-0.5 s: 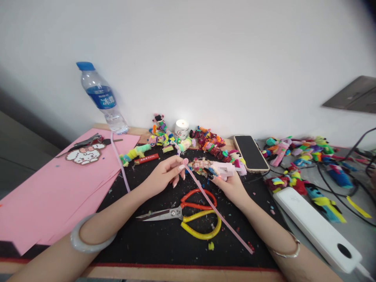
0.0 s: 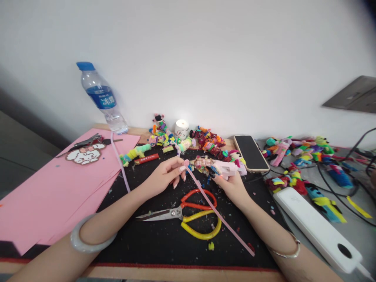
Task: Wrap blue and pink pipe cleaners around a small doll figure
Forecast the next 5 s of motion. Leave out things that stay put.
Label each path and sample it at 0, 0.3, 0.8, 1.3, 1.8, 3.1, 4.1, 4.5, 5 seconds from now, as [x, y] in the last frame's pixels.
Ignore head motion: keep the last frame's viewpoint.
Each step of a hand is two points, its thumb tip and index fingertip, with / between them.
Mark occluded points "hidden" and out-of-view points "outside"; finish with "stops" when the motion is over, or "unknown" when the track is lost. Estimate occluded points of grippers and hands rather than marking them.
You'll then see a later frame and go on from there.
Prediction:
long pink pipe cleaner: [215, 209] [215, 209] [216, 211] [215, 211] [212, 204] [211, 202] [253, 210] [256, 206] [256, 205]
pale pink hot glue gun: [219, 167] [216, 168] [218, 167] [218, 167] [219, 166] [205, 170] stops
left hand: [187, 166]/[186, 170] [186, 165]/[186, 168] [187, 167]/[187, 170] [187, 166]/[186, 170] [184, 163]/[184, 166] [183, 162]/[183, 167] [189, 170]/[189, 173] [188, 170]/[190, 168] [182, 160]/[184, 160]
right hand: [211, 174]/[208, 165] [209, 175]/[207, 165] [210, 175]/[208, 165] [210, 174]/[208, 164] [211, 173]/[209, 164] [214, 178]/[210, 163] [209, 181]/[208, 188] [210, 178]/[209, 188] [211, 177]/[211, 188]

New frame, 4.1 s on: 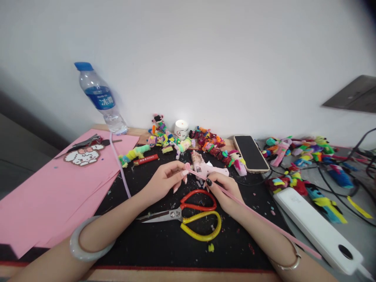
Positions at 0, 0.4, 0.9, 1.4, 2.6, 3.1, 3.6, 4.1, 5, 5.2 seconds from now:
long pink pipe cleaner: [253, 211] [256, 208] [256, 206] [256, 205] [259, 207] [260, 209] [259, 207] [259, 206] [229, 165] [231, 166]
left hand: [189, 171]/[188, 174] [188, 171]/[189, 169] [182, 161]/[183, 160] [184, 168]/[186, 173] [186, 172]/[186, 180] [189, 180]/[191, 188] [191, 185]/[193, 192] [192, 188]/[194, 195] [191, 188]/[194, 194] [190, 185]/[193, 190]
right hand: [208, 182]/[207, 189] [209, 179]/[208, 189] [211, 178]/[211, 189] [210, 179]/[209, 189] [211, 177]/[212, 189] [213, 175]/[213, 188] [213, 175]/[210, 188] [210, 177]/[205, 189] [210, 176]/[209, 189] [213, 174]/[210, 188]

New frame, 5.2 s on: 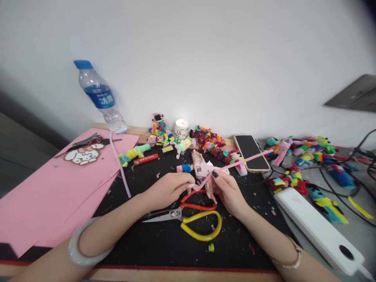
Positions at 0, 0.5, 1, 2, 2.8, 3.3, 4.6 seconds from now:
long pink pipe cleaner: [231, 165] [243, 171] [252, 171] [252, 170] [251, 170] [250, 170] [262, 182]
left hand: [190, 185]/[193, 190] [193, 190]/[195, 196] [193, 192]/[196, 198] [195, 193]/[196, 199] [194, 193]/[195, 200] [194, 194]/[196, 201] [192, 185]/[192, 195]
right hand: [214, 174]/[211, 188] [208, 179]/[210, 198] [205, 182]/[205, 200] [202, 184]/[203, 203] [201, 185]/[202, 206] [200, 186]/[201, 206] [209, 177]/[205, 194]

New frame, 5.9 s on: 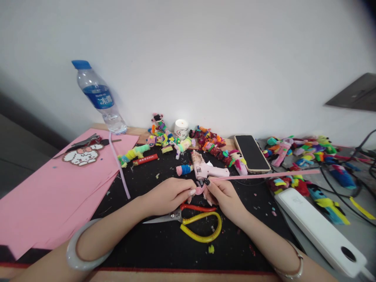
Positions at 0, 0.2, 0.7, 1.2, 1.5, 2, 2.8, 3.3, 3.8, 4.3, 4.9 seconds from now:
long pink pipe cleaner: [258, 176] [257, 175] [256, 173] [254, 173] [254, 172] [253, 172] [251, 171] [246, 175] [246, 182] [256, 178] [256, 176]
left hand: [193, 191]/[191, 201] [193, 192]/[191, 201] [193, 193]/[192, 202] [192, 193]/[193, 201] [193, 193]/[193, 201] [193, 193]/[193, 200] [192, 192]/[193, 199] [191, 180]/[193, 189] [195, 184]/[195, 188] stops
right hand: [205, 180]/[205, 198] [205, 181]/[206, 200] [204, 182]/[208, 202] [203, 183]/[207, 203] [203, 184]/[208, 203] [203, 185]/[208, 205] [203, 187]/[208, 206] [207, 178]/[203, 195] [206, 180]/[202, 193] [212, 176]/[210, 192] [209, 181]/[210, 198]

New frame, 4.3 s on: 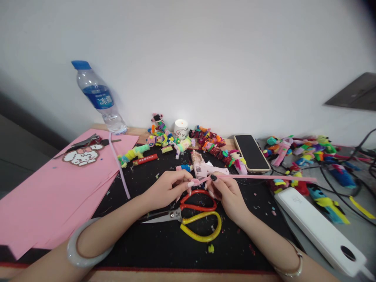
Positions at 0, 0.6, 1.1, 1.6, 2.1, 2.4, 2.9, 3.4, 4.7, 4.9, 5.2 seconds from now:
long pink pipe cleaner: [256, 177] [255, 175] [243, 169] [240, 165] [236, 164] [238, 165] [261, 202] [261, 204] [259, 203] [260, 204] [261, 195]
left hand: [194, 183]/[193, 188] [192, 184]/[193, 188] [194, 194]/[194, 200] [195, 196]/[194, 201] [193, 197]/[194, 201] [194, 194]/[194, 197] [190, 181]/[193, 176] [189, 181]/[189, 179] [190, 178]/[192, 177] [189, 179]/[193, 180] [190, 182]/[194, 184]
right hand: [212, 176]/[209, 192] [209, 180]/[209, 197] [207, 183]/[209, 201] [206, 189]/[209, 204] [205, 190]/[206, 205] [206, 188]/[207, 203] [207, 186]/[209, 199] [207, 187]/[208, 199] [208, 181]/[207, 196] stops

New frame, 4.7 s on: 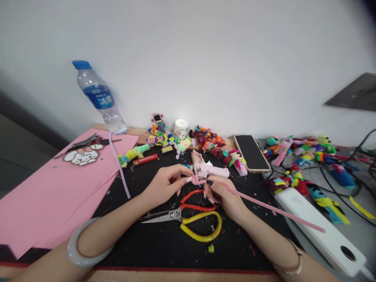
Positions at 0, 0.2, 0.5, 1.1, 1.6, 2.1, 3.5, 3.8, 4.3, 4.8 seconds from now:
long pink pipe cleaner: [259, 203] [260, 204] [261, 195] [266, 196] [267, 198] [268, 199] [261, 194] [269, 201] stops
small blue and pink doll figure: [187, 167] [187, 167] [187, 167] [184, 169] [181, 172] [185, 173] [192, 182] [176, 164] [181, 166] [180, 168]
left hand: [190, 178]/[192, 177] [190, 179]/[193, 180] [190, 182]/[194, 184] [184, 169]/[187, 160] [181, 176]/[185, 170] [187, 179]/[183, 169] [191, 188]/[197, 172] [180, 167]/[179, 151] [177, 165]/[179, 157] [167, 157]/[170, 153]
right hand: [208, 181]/[207, 196] [207, 182]/[207, 197] [207, 183]/[206, 198] [211, 179]/[210, 194] [212, 177]/[211, 193] [212, 178]/[211, 193] [210, 179]/[206, 195] [218, 173]/[212, 185] [217, 174]/[212, 185] [216, 175]/[211, 187]

